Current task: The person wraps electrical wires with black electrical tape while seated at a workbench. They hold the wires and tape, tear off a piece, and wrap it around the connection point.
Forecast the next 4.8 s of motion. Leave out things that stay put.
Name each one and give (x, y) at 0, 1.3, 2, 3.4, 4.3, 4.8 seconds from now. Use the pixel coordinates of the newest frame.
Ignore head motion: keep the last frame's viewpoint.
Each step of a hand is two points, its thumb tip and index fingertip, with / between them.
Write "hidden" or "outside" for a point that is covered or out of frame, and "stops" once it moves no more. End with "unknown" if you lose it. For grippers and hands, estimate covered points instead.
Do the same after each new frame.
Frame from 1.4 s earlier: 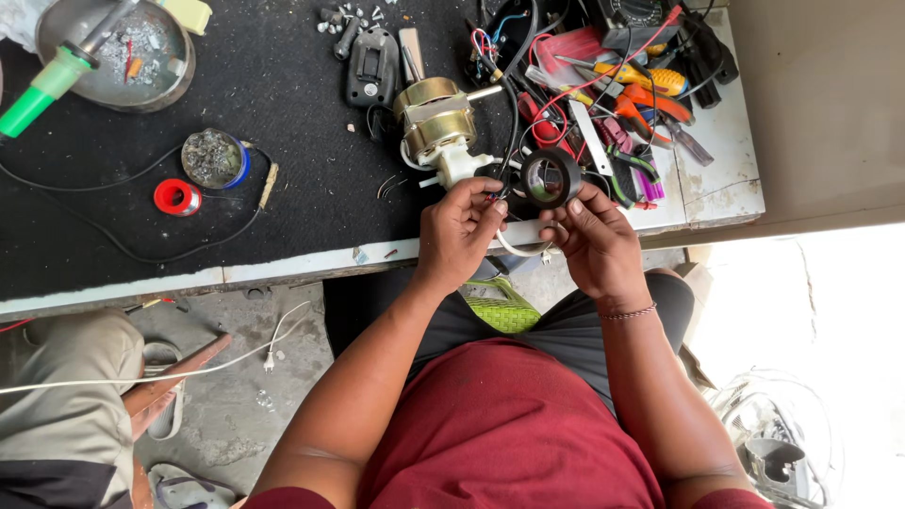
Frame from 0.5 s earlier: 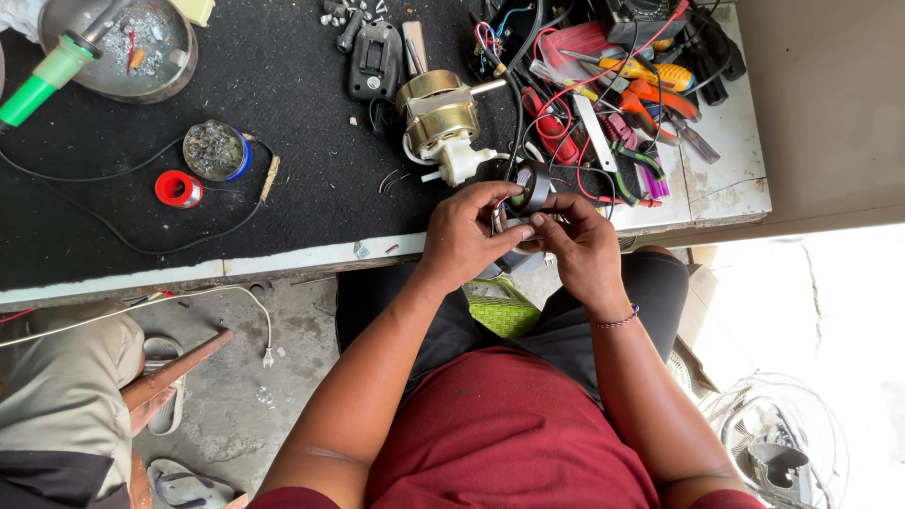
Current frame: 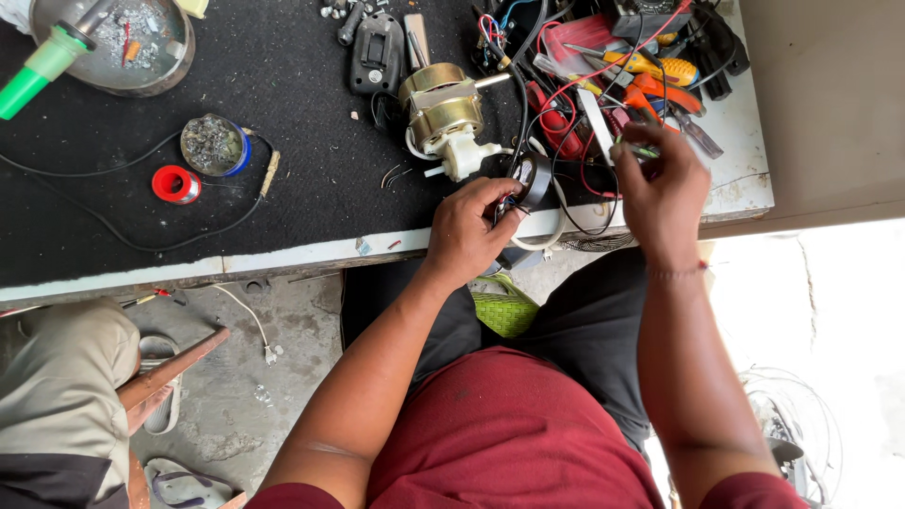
roll of black electrical tape: (530, 181) (540, 174) (560, 186) (526, 212) (539, 202) (537, 203)
flat metal cutter blade: (598, 126) (579, 180) (607, 190) (556, 212) stops
left hand: (516, 209)/(519, 186) (520, 211)/(521, 183) (533, 236)/(493, 158) (534, 241)/(531, 200) (548, 231)/(546, 193) (548, 234)/(543, 194)
right hand: (619, 145)/(630, 130) (543, 196)/(543, 188) (566, 212)/(567, 197) (567, 233)/(569, 212) (574, 229)/(577, 206) (569, 235)/(575, 211)

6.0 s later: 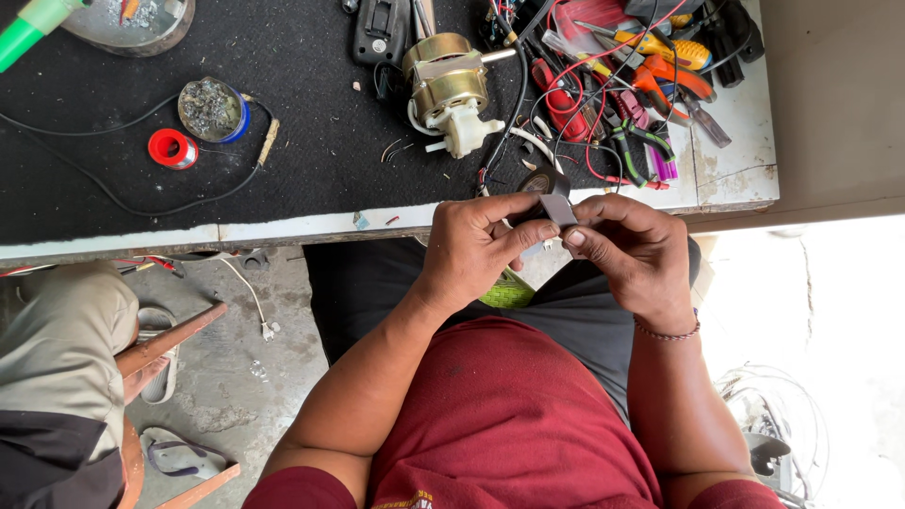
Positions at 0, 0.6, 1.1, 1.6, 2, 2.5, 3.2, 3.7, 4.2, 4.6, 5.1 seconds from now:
roll of black electrical tape: (542, 191) (539, 181) (532, 179) (541, 191) (554, 231) (550, 233) (539, 239) (536, 241) (526, 234) (523, 237) (533, 245)
flat metal cutter blade: (560, 213) (624, 164) (600, 170) (616, 184) (616, 167) (629, 166) (619, 161) (603, 169) (593, 196) (554, 207) (545, 208)
left hand: (545, 227)/(539, 192) (543, 217)/(545, 173) (543, 218)/(545, 178) (555, 220)/(547, 143) (573, 252)/(560, 194) (572, 238)/(568, 194) (573, 263)/(554, 177) (569, 268)/(570, 204) (554, 263)/(552, 190) (554, 262)/(549, 185) (556, 278)/(553, 185)
right hand: (568, 234)/(577, 216) (619, 194)/(601, 194) (568, 198)/(575, 187) (577, 213)/(583, 206) (582, 203)/(589, 196) (588, 198)/(597, 194) (584, 184)/(592, 182) (594, 190)/(581, 180) (585, 210)/(603, 193) (557, 208)/(558, 209) (552, 205)/(553, 207)

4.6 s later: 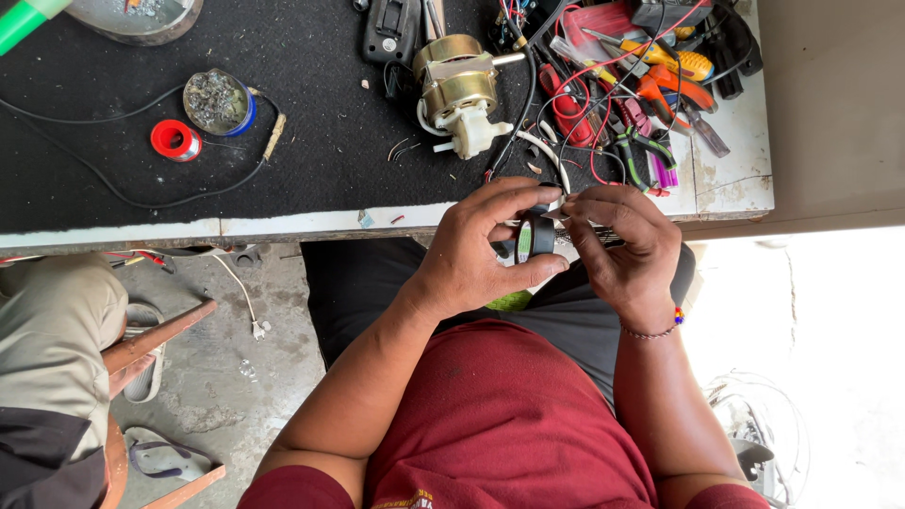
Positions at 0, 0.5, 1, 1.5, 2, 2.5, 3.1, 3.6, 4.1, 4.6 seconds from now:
roll of black electrical tape: (533, 239) (543, 248) (540, 229) (544, 233) (542, 215) (535, 214) stops
flat metal cutter blade: (563, 211) (553, 211) (582, 207) (611, 204) (607, 208) (602, 214) (569, 206) stops
short strip of black tape: (549, 187) (556, 183) (519, 135) (540, 138) (520, 133) (515, 138) (521, 139) stops
left hand: (563, 264)/(560, 189) (565, 280)/(565, 188) (575, 254)/(536, 132) (580, 265)/(548, 142) (560, 243)/(528, 137) (553, 238)/(534, 136) (542, 245)/(538, 137) (541, 246)/(543, 139) stops
right hand: (566, 212)/(567, 212) (560, 209)/(560, 211) (597, 206)/(587, 181) (577, 223)/(577, 198) (586, 218)/(584, 197) (578, 217)/(584, 205) (582, 216)/(573, 194) (568, 215)/(564, 192) (570, 215)/(571, 192) (559, 215)/(565, 192)

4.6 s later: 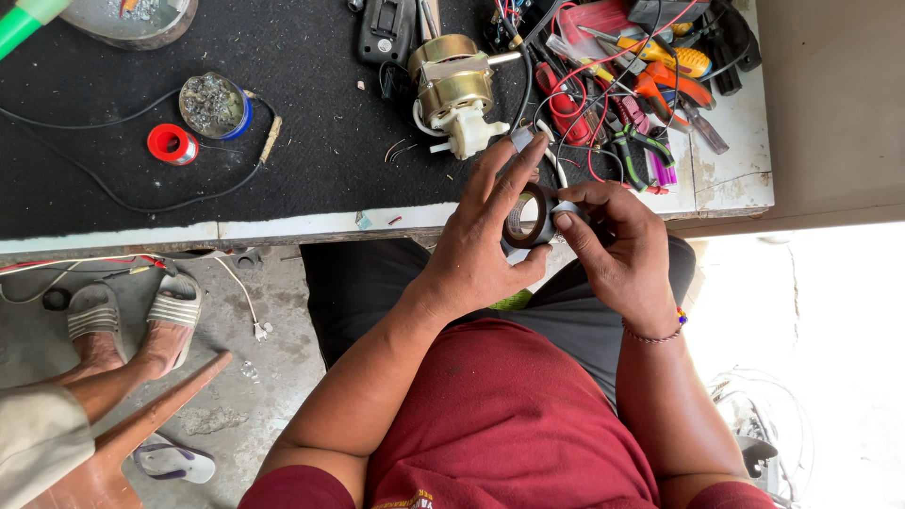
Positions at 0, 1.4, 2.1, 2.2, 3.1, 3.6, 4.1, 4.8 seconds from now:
roll of black electrical tape: (527, 216) (528, 228) (542, 244) (544, 241) (533, 242) (528, 244) (522, 250) (522, 249)
flat metal cutter blade: (566, 209) hidden hidden hidden hidden (561, 227) (576, 209) (574, 207)
short strip of black tape: (522, 139) (517, 146) (537, 172) (539, 169) (548, 173) (538, 170) (543, 168) (513, 153)
left hand: (540, 245)/(542, 139) (550, 251)/(541, 138) (568, 257)/(564, 172) (568, 257)/(566, 166) (571, 248)/(562, 156) (562, 247)/(562, 193) (556, 250)/(564, 210) (552, 240)/(545, 189)
right hand: (556, 214)/(561, 191) (556, 219)/(558, 204) (562, 219)/(562, 213) (560, 219)/(560, 216) (568, 212)/(568, 209) (569, 210)/(569, 206) (562, 214)/(581, 196) (571, 222)/(588, 177)

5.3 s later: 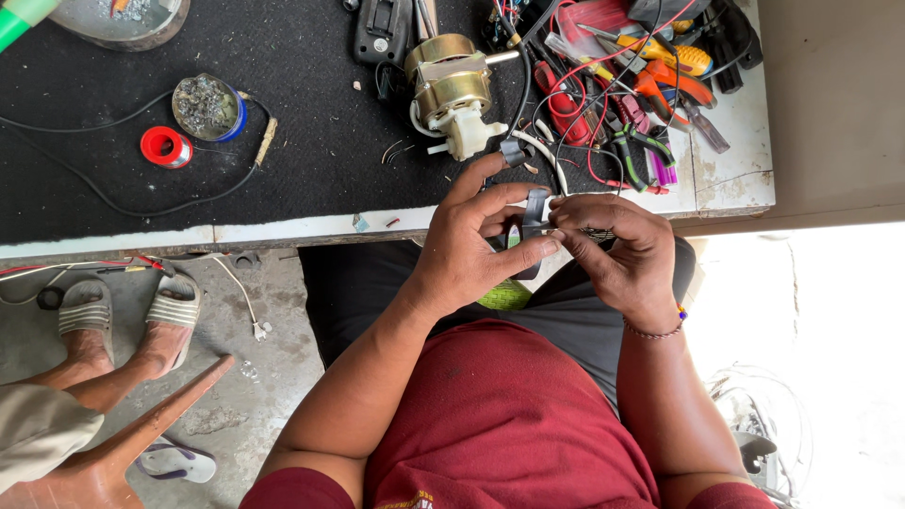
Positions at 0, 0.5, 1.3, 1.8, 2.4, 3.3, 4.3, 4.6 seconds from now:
roll of black electrical tape: (523, 252) (525, 252) (527, 256) (531, 261) (531, 261) (597, 130) (604, 79) (604, 79)
short strip of black tape: (512, 153) (513, 153) (514, 152) (519, 155) (519, 153) (487, 131) (527, 175) (561, 144)
short strip of black tape: (534, 208) (534, 210) (537, 211) (542, 214) (544, 209) (517, 161) (532, 216) (518, 213)
left hand: (557, 249)/(544, 193) (553, 250)/(546, 198) (559, 255)/(550, 198) (561, 257)/(552, 200) (561, 261)/(550, 195) (551, 221)/(516, 140) (534, 242)/(536, 213) (525, 233)/(529, 203)
right hand: (550, 232)/(560, 224) (546, 220)/(554, 222) (549, 228)/(562, 230) (546, 224)/(554, 228) (551, 212)/(555, 219) (582, 175)/(596, 144) (533, 182)/(535, 155) (572, 139)/(575, 122)

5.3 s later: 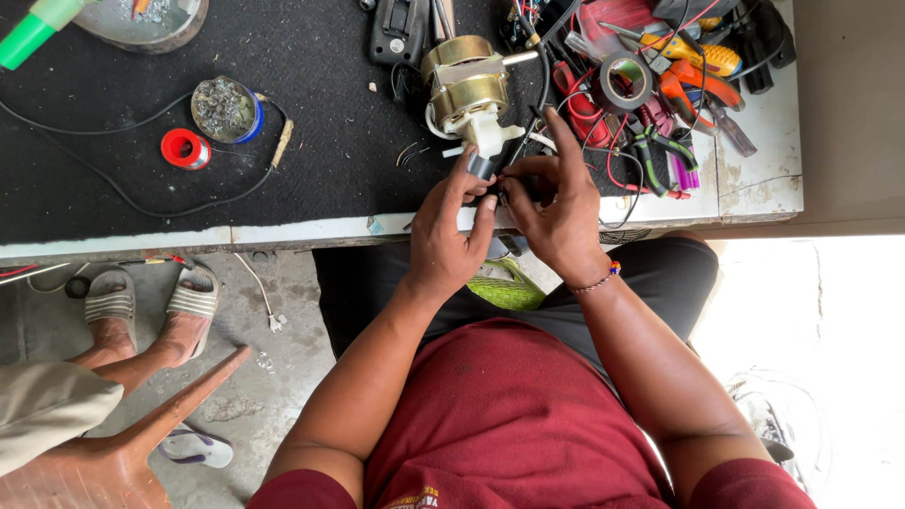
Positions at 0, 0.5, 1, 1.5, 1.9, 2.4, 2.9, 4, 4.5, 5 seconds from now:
black cable with thin wire ends: (540, 102) (556, 97) stops
short strip of black tape: (499, 188) (544, 173) (544, 168) (541, 167) (545, 168) (560, 170) (554, 169) (549, 164) stops
short strip of black tape: (481, 167) (522, 124) (508, 137) (528, 133) (522, 136) (524, 137) (525, 138) (527, 138) (525, 136) (515, 132)
left hand: (490, 197)/(470, 147) (546, 190)/(514, 104) (527, 172)/(504, 121) (538, 177)/(519, 113) (529, 174)/(517, 118) (533, 173)/(521, 118) (531, 172)/(521, 119) (532, 172)/(524, 122) (535, 175)/(523, 120) (539, 175)/(516, 117)
right hand: (506, 183)/(549, 110) (557, 170)/(625, 110) (560, 166)/(611, 119) (553, 170)/(605, 123) (551, 173)/(600, 125) (559, 178)/(566, 160) (543, 173)/(548, 160) (550, 173)/(574, 127) (559, 172)/(548, 168) (550, 163)/(550, 162)

